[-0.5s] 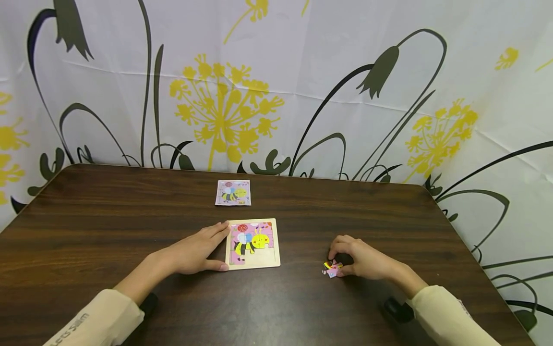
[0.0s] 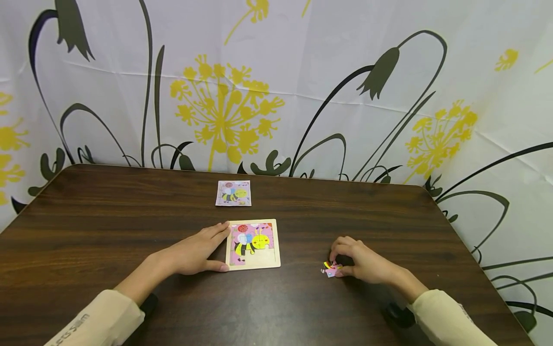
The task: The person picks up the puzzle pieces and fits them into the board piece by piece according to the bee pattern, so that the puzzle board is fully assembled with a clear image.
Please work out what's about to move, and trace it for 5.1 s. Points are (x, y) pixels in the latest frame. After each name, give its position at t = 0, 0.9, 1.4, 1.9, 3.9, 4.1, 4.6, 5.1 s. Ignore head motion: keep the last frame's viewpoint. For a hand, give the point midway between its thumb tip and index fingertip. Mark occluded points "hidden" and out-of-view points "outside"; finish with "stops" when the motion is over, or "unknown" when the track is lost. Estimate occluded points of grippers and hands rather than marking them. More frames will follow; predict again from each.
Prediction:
pink puzzle piece with yellow and black bee stripes: (332, 270) (330, 267) (325, 261) (308, 257) (251, 257) stops
right hand: (320, 268) (320, 266) (317, 261) (300, 256) (245, 256) stops

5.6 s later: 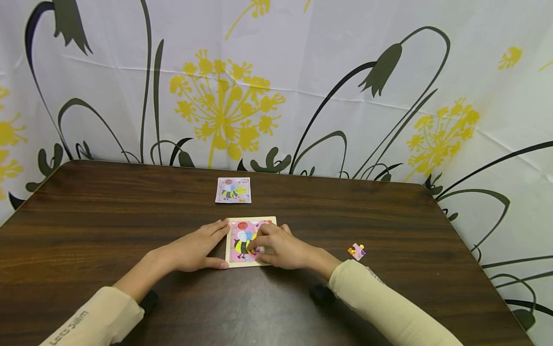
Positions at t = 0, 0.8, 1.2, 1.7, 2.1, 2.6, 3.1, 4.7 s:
right hand: (242, 254) (245, 254) (252, 250) (281, 245) (315, 245) (344, 250) stops

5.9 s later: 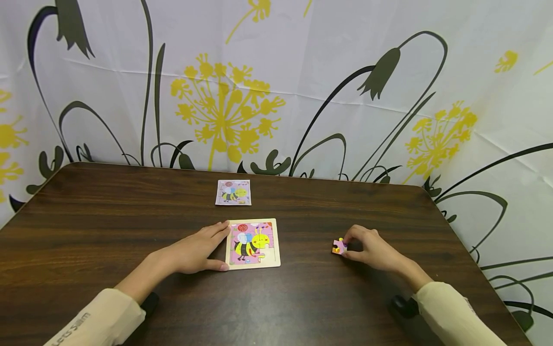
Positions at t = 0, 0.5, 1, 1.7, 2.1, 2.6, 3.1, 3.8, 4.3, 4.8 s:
pink corner puzzle piece with orange marking: (340, 247) (317, 245) (292, 246) (266, 256) stops
right hand: (331, 248) (309, 246) (285, 247) (263, 254) stops

